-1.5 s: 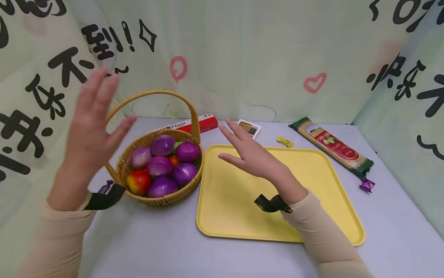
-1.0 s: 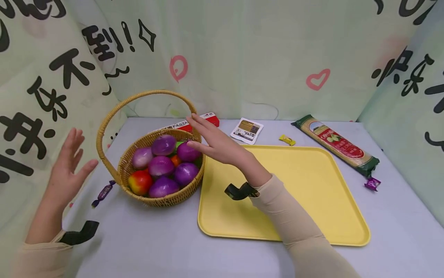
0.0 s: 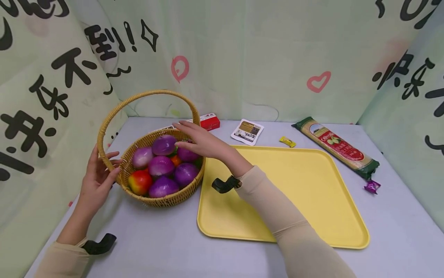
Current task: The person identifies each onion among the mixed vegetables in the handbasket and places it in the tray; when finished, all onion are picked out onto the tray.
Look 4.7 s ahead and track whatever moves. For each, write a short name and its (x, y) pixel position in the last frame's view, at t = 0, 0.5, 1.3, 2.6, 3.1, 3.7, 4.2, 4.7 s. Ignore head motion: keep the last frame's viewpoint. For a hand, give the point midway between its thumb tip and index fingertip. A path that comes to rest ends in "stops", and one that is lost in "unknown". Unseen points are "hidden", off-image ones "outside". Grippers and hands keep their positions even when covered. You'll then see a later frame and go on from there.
purple and white onion: (164, 144) (164, 144) (160, 146) (168, 139) (163, 134) (169, 136) (197, 132) (218, 132)
right hand: (181, 135) (173, 137) (166, 149) (170, 138) (167, 135) (174, 136) (203, 134) (224, 132)

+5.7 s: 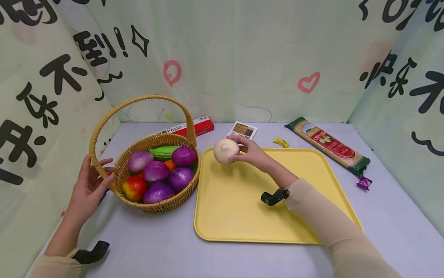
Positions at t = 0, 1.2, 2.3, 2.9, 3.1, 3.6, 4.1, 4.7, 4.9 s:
purple and white onion: (226, 151) (221, 161) (224, 158) stops
right hand: (234, 148) (230, 156) (237, 152) (240, 147) (239, 145) (237, 142) (229, 142) (209, 145) (201, 148)

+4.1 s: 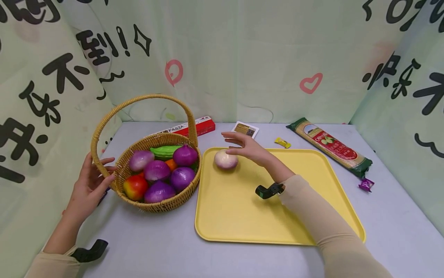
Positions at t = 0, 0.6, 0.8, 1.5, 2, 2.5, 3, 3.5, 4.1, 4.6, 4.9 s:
deep purple onion: (185, 156) (185, 156) (185, 156) (183, 154) (178, 153) (176, 153) (176, 155) (173, 154) (168, 152) stops
right hand: (230, 142) (210, 145) (202, 148) (191, 147) (186, 142) (181, 142) (183, 144) (181, 147) (174, 147) (167, 147) (167, 148)

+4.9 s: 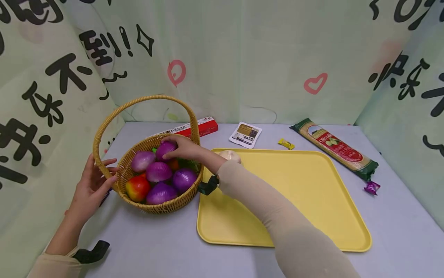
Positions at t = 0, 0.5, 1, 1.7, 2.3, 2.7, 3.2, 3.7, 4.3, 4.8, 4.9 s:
deep purple onion: (166, 151) (171, 150) (173, 148) (177, 150) (190, 149) (205, 150) (231, 147) (254, 146) (266, 150) (266, 155) (266, 156)
right hand: (169, 148) (173, 149) (176, 148) (181, 148) (194, 148) (209, 149) (235, 147) (257, 146) (271, 149) (271, 153) (270, 154)

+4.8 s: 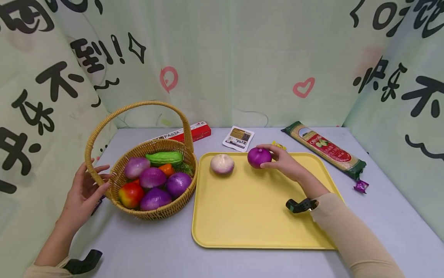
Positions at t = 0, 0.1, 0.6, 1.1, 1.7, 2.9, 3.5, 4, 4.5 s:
right hand: (263, 155) (263, 156) (261, 160) (261, 160) (262, 161) (270, 155) (271, 149) (262, 143) (245, 144)

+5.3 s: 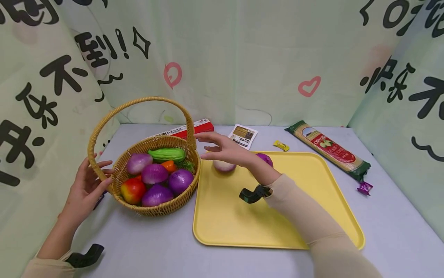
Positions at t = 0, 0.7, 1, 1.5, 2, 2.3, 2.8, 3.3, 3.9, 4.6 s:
right hand: (204, 146) (181, 142) (179, 141) (169, 139) (152, 140) (148, 139) (142, 139) (136, 140) (137, 145) (137, 159)

